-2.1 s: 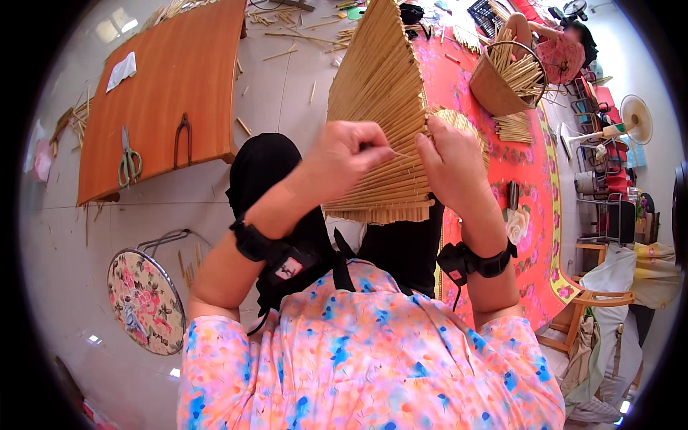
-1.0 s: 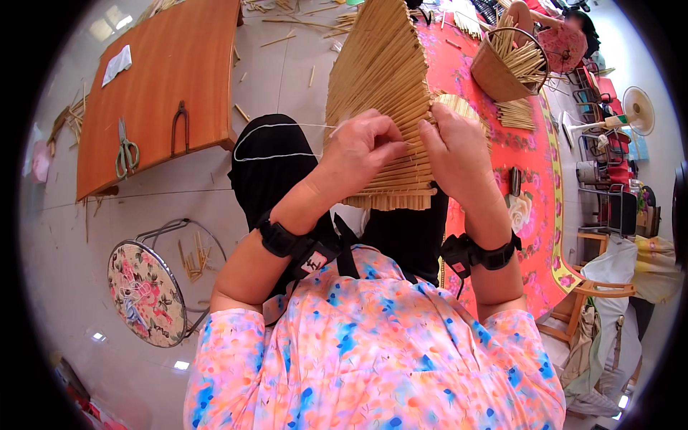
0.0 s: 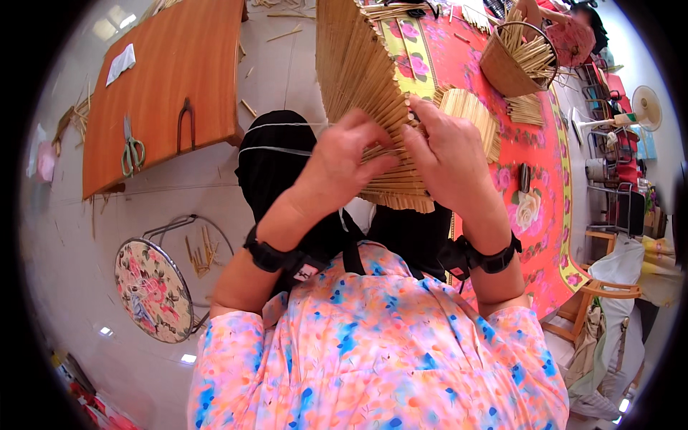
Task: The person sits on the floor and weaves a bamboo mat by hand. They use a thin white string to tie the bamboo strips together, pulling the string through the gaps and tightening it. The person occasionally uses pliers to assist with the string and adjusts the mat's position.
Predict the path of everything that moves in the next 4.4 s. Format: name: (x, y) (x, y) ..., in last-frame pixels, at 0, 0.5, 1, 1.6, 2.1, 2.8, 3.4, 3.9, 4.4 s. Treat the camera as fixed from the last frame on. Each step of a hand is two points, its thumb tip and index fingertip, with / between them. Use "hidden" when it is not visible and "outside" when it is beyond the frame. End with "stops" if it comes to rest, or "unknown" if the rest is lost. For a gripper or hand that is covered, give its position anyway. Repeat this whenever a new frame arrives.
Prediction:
bamboo strip mat: (365, 95) (347, 84) (374, 93) (416, 128) (409, 117) (363, 101) (357, 99) (398, 112) (365, 113)
thin white string with needle: (285, 125) hidden hidden (381, 170) (412, 162) hidden hidden hidden hidden
left hand: (391, 157)/(380, 142) (305, 129)/(315, 111) (324, 132)/(332, 119) (387, 158)/(380, 168) (405, 119)/(401, 139) (321, 129)/(331, 117) (333, 130)/(319, 118) (386, 131)/(376, 142) (343, 152)/(331, 159)
right hand: (407, 125)/(412, 105) (360, 195)/(353, 142) (383, 227)/(369, 158) (441, 148)/(444, 156) (437, 153)/(437, 144) (386, 235)/(387, 167) (388, 233)/(386, 162) (403, 234)/(419, 156) (367, 244)/(377, 172)

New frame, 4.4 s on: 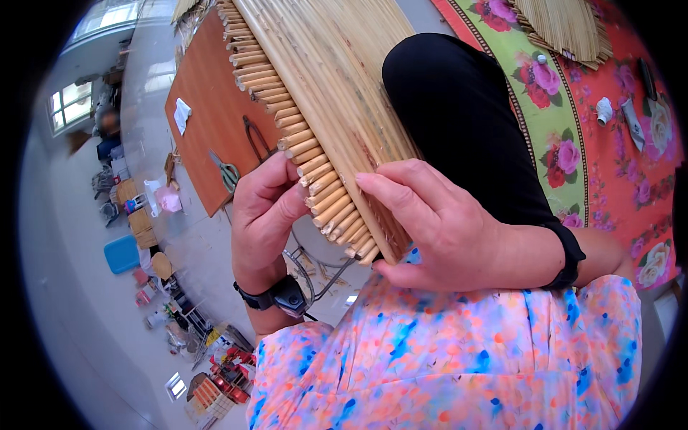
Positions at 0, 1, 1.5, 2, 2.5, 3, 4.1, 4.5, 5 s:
bamboo strip mat: (328, 102) (325, 103) (404, 50) (371, 67) (404, 63) (404, 59) (409, 21) (409, 22) (413, 31)
thin white string with needle: hidden hidden (300, 106) (385, 100) (362, 150) (367, 136) (484, 104) (473, 104) (467, 97)
left hand: (305, 182)/(318, 177) (302, 174)/(295, 182) (371, 113)/(378, 134) (287, 124)/(308, 121) (294, 168)/(300, 164) (276, 148)/(277, 144) (366, 147)/(368, 146) (361, 148)/(361, 147) (365, 145)/(361, 142)
right hand: (390, 255)/(365, 178) (387, 247)/(356, 161) (449, 174)/(445, 77) (457, 168)/(443, 108) (498, 162)/(491, 118) (505, 160)/(496, 114) (594, 138)/(588, 85) (583, 139)/(579, 81) (567, 139)/(560, 85)

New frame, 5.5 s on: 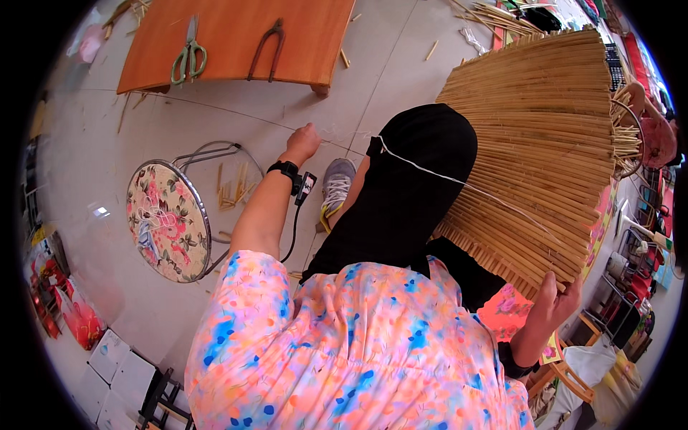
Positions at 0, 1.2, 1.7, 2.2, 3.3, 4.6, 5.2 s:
bamboo strip mat: (532, 150) (546, 177) (546, 177) (546, 177) (540, 170) (540, 184) (539, 184)
thin white string with needle: (435, 174) (445, 175) (523, 276) (506, 248) (407, 163) (411, 165) (503, 212)
left hand: (316, 134)/(313, 134) (318, 108)/(314, 116) (516, 319)/(525, 324) (474, 335)/(507, 333) (518, 219)/(524, 213) (503, 236)/(514, 232) (481, 230)/(495, 226)
right hand: (552, 275)/(564, 250) (544, 269)/(594, 254) (497, 332)/(497, 292) (503, 338)/(552, 263) (560, 250)/(560, 236) (546, 261)/(554, 241) (485, 307)/(535, 242)

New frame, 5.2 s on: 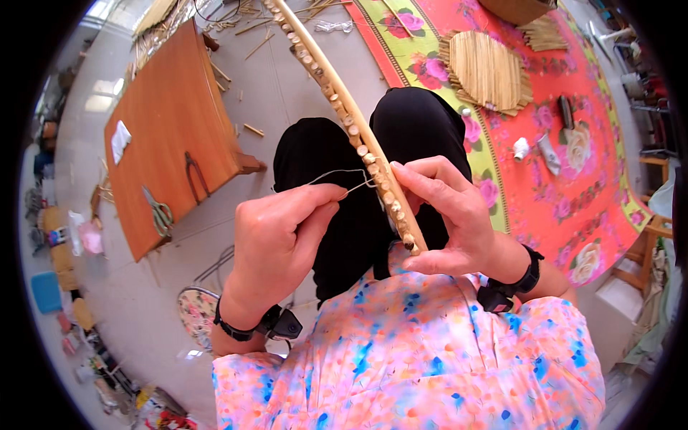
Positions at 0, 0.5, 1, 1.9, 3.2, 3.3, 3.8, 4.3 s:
bamboo strip mat: (349, 118) (357, 101) (342, 98) (345, 99) (339, 98) (339, 100) (341, 77) (331, 83)
thin white string with needle: (342, 173) (312, 174) hidden hidden hidden hidden (304, 184) (304, 184)
left hand: (331, 205)/(339, 192) (329, 199)/(341, 184) (321, 195)/(328, 184) (308, 199)/(313, 193) (313, 190)/(316, 174) (316, 189)/(322, 174) (274, 131)/(279, 73) (275, 53)/(304, 31)
right hand: (403, 266)/(398, 167) (402, 258)/(409, 175) (401, 254)/(401, 177) (396, 250)/(396, 171) (395, 247)/(390, 165) (395, 243)/(389, 164) (398, 238)/(393, 164) (423, 204)/(408, 148)

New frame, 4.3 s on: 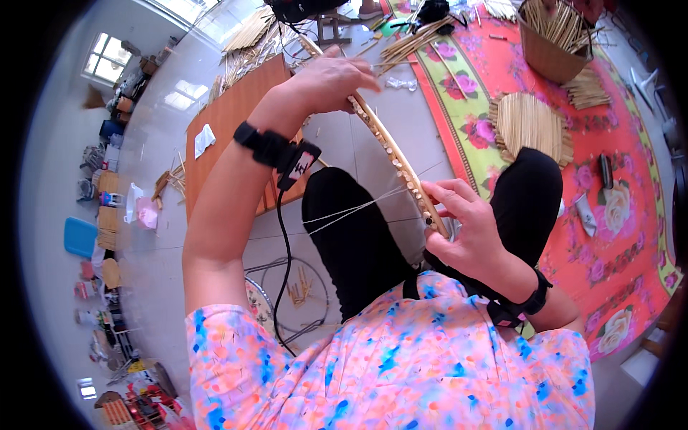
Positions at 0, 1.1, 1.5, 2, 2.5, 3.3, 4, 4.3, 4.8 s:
bamboo strip mat: (382, 134) (394, 12) (380, 43) (386, 109) (390, 130) (378, 127) (372, 121) (368, 123) (378, 129)
thin white string with needle: (355, 210) hidden hidden hidden hidden hidden hidden hidden (367, 125)
dark metal pliers: (266, 187) (266, 187) (266, 187) (266, 187) (268, 176) (386, 136) (398, 124) (394, 127) (274, 225)
left hand: (345, 105)/(366, 92) (350, 27)/(320, 23) (381, 112)/(366, 102) (440, 202)/(412, 160) (277, 175)/(263, 173) (392, 170)/(387, 169) (415, 159)/(401, 155) (410, 163)/(394, 163) (274, 229)/(278, 220)
right hand: (433, 227)/(426, 184) (454, 33)/(451, 24) (358, 38)/(384, 19) (410, 70)/(438, 81) (422, 102)/(448, 94) (406, 66)/(415, 64) (396, 64)/(414, 73) (389, 68)/(411, 79) (397, 63)/(417, 72)

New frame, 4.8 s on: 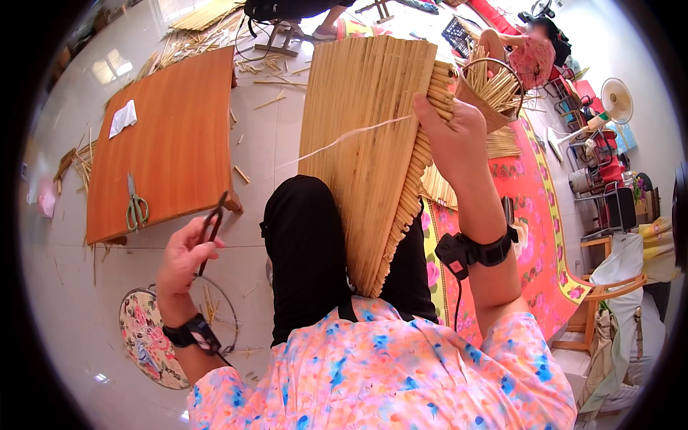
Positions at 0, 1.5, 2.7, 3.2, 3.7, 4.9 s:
bamboo strip mat: (371, 145) (372, 146) (375, 144) (368, 143) (372, 141) (352, 108)
thin white string with needle: (339, 139) (291, 121) (290, 107) (311, 160) (376, 124) hidden
dark metal pliers: (212, 228) (193, 184) stops
left hand: (211, 232)/(216, 222) (177, 143)/(190, 144) (176, 115)/(177, 118) (193, 104)/(168, 79) (366, 126)/(367, 142) (278, 118)/(283, 97)
right hand: (420, 95)/(421, 107) (417, 102)/(419, 118) (412, 104)/(415, 119) (400, 104)/(406, 119) (400, 115)/(406, 117) (343, 209)/(367, 129)

